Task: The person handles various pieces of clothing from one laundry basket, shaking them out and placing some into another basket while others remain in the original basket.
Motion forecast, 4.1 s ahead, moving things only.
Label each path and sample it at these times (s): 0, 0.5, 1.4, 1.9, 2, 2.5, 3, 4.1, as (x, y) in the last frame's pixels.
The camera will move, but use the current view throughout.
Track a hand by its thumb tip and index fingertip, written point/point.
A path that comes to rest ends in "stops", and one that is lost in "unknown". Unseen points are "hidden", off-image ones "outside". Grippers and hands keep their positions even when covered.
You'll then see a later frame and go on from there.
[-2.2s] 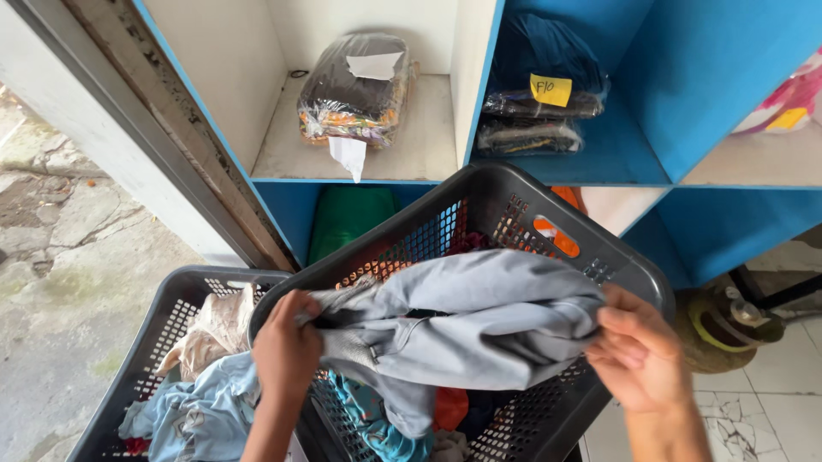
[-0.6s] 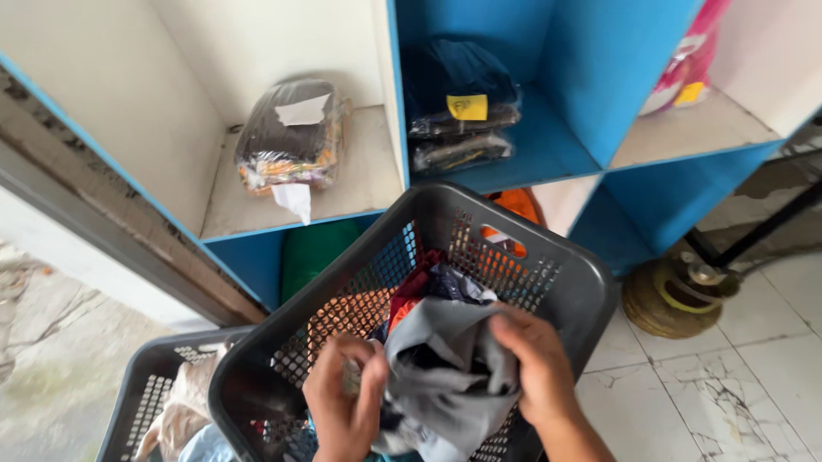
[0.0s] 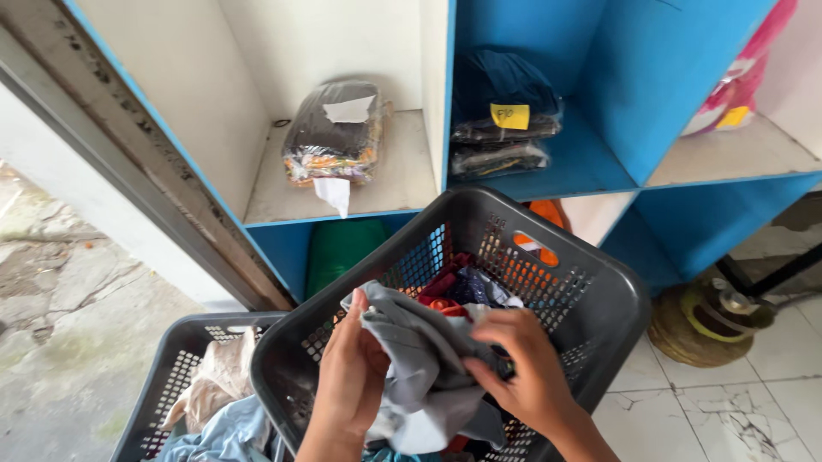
gray shorts: (424, 362) (442, 357) (521, 340) (454, 338) (454, 334) (475, 338) (453, 304) (474, 343)
left hand: (356, 299)/(392, 306) (402, 290)/(431, 302) (425, 329)/(416, 322) (357, 322)/(356, 334) (373, 319)/(370, 326) (426, 335)/(421, 294) (356, 294)/(383, 289) (398, 299)/(422, 303)
right hand: (465, 362)/(478, 334) (448, 367)/(447, 346) (667, 242)/(669, 223) (592, 256)/(594, 228) (575, 258)/(583, 215) (515, 282)/(512, 248) (529, 321)/(519, 287) (568, 269)/(547, 274)

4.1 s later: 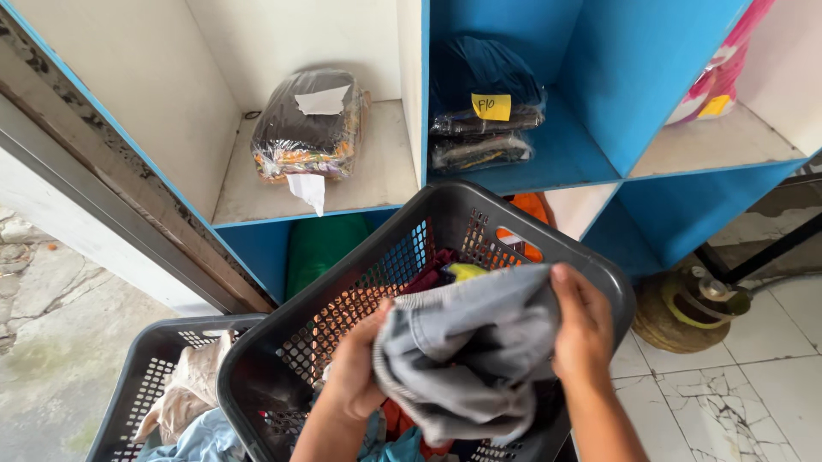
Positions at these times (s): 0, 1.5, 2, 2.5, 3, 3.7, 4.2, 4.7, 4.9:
gray shorts: (465, 349) (461, 350) (420, 343) (482, 334) (421, 385) (421, 347) (435, 350) (423, 344) (425, 348)
left hand: (386, 305)/(412, 307) (393, 322)/(407, 299) (382, 312)/(382, 298) (426, 370)/(413, 328) (413, 310)/(395, 315) (385, 283)/(390, 305) (390, 315)/(350, 296) (412, 353)/(407, 349) (410, 361)/(406, 361)
right hand: (563, 273)/(542, 278) (532, 267)/(523, 276) (450, 359)/(452, 328) (523, 309)/(526, 302) (473, 379)/(467, 370) (433, 368)/(442, 356) (468, 334)/(479, 337) (451, 332)/(469, 318) (442, 348)/(452, 339)

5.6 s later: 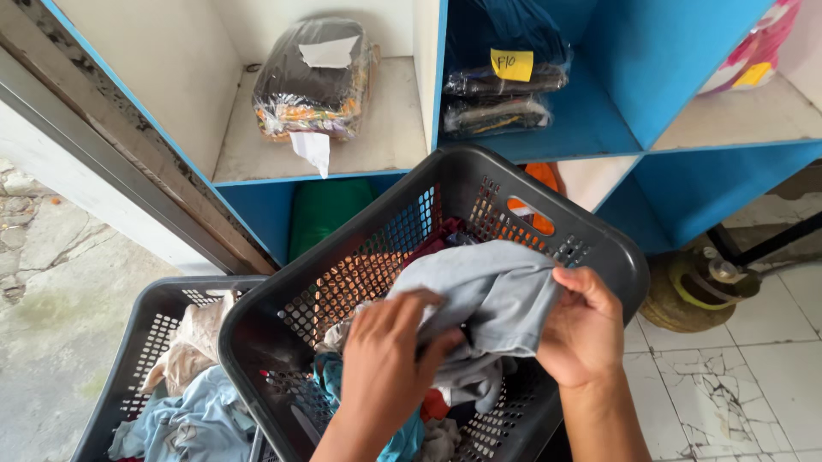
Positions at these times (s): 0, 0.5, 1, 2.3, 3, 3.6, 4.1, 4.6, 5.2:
gray shorts: (473, 308) (433, 334) (458, 362) (410, 336) (464, 331) (394, 213) (448, 371) (446, 358) (462, 341)
left hand: (455, 336)/(433, 303) (397, 293)/(413, 295) (424, 321)/(418, 313) (389, 263)/(391, 246) (392, 261)/(409, 226) (355, 297)/(370, 255) (398, 412)/(385, 412) (363, 364)/(386, 335) (406, 340)/(375, 301)
right hand: (565, 272)/(534, 256) (470, 345)/(476, 295) (591, 241)/(577, 253) (428, 411)/(468, 322) (517, 302)/(522, 238) (513, 268)/(499, 244) (534, 390)/(512, 365) (538, 382)/(524, 347) (533, 286)/(543, 272)

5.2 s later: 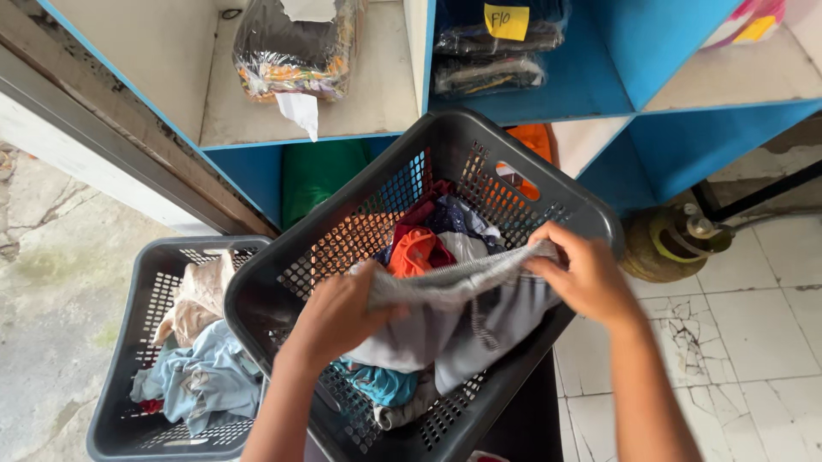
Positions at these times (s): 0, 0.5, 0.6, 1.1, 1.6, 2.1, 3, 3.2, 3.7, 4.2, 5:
gray shorts: (456, 308) (441, 285) (467, 318) (283, 296) outside (203, 328) stops
orange garment: (419, 257) (419, 257) (419, 257) (419, 257) (419, 257) (419, 257) (419, 257) (373, 296) (401, 285) (451, 274) (451, 290)
left hand: (405, 310)/(376, 273) (432, 308)/(411, 270) (424, 328)/(407, 286) (268, 404)/(262, 342) outside/(85, 444) (191, 385)/(142, 385) (351, 310)/(345, 280) (398, 268)/(379, 269) (400, 269)/(380, 273) (370, 268)/(375, 237) (387, 277)/(382, 239)
right hand: (525, 262)/(535, 249) (448, 298)/(487, 209) (438, 273)/(471, 193) (357, 233)/(359, 230) (201, 399)/(232, 337) (208, 369)/(183, 334) (408, 364)/(409, 353) (399, 365)/(401, 356) (459, 309)/(482, 274) (541, 227)/(544, 211) (517, 259)/(537, 264)

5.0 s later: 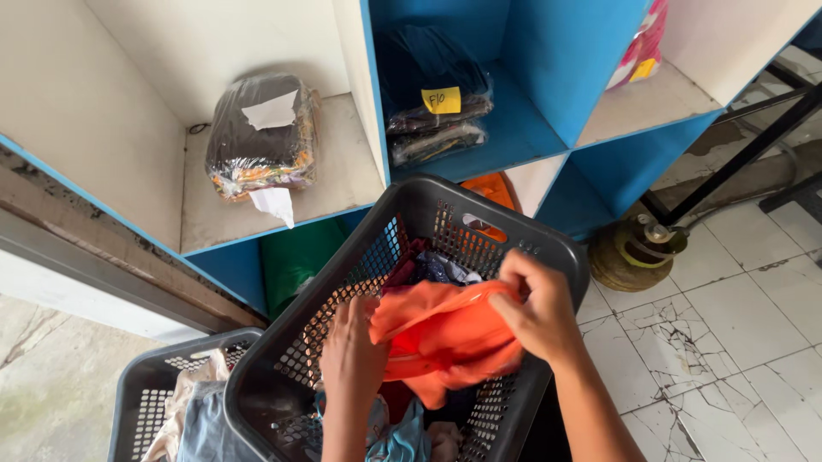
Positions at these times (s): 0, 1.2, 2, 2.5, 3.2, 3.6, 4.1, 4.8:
orange garment: (446, 336) (439, 342) (425, 345) (458, 347) (443, 357) (460, 338) (409, 335) (442, 339)
left hand: (384, 338)/(372, 303) (420, 341)/(418, 299) (399, 309)/(395, 292) (412, 312)/(425, 322) (432, 337)/(412, 338) (433, 346)/(428, 329) (370, 314)/(365, 306) (410, 338)/(379, 293)
right hand: (496, 293)/(513, 292) (474, 301)/(470, 312) (488, 301)/(487, 309) (454, 332)/(468, 303) (473, 310)/(447, 310) (486, 304)/(469, 299) (431, 349)/(443, 314) (462, 309)/(445, 301)

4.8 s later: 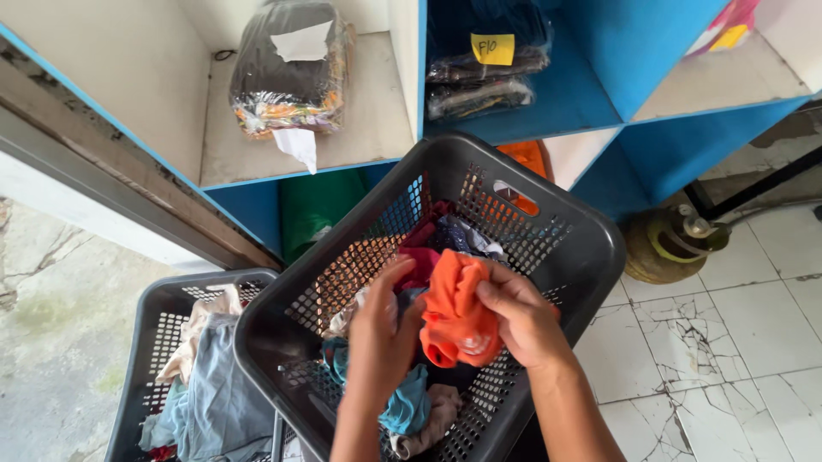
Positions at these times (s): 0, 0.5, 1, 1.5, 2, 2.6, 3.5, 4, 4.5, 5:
orange garment: (459, 311) (436, 306) (441, 313) (464, 325) (410, 316) (416, 334) (452, 316) (452, 316) (478, 319) (458, 334)
left hand: (423, 306)/(395, 255) (354, 280)/(370, 271) (349, 286)/(359, 276) (423, 312)/(423, 278) (413, 299)/(411, 296) (409, 292)/(411, 275) (455, 315)/(445, 302) (390, 298)/(403, 302) (403, 306)/(404, 304) (412, 308)/(402, 301)
right hand: (484, 282)/(465, 270) (488, 287)/(493, 262) (515, 279)/(488, 258) (505, 282)/(479, 264) (454, 319)/(453, 301) (435, 327)/(436, 314) (468, 310)/(475, 308) (504, 287)/(492, 279) (533, 278)/(526, 260) (482, 306)/(497, 262)

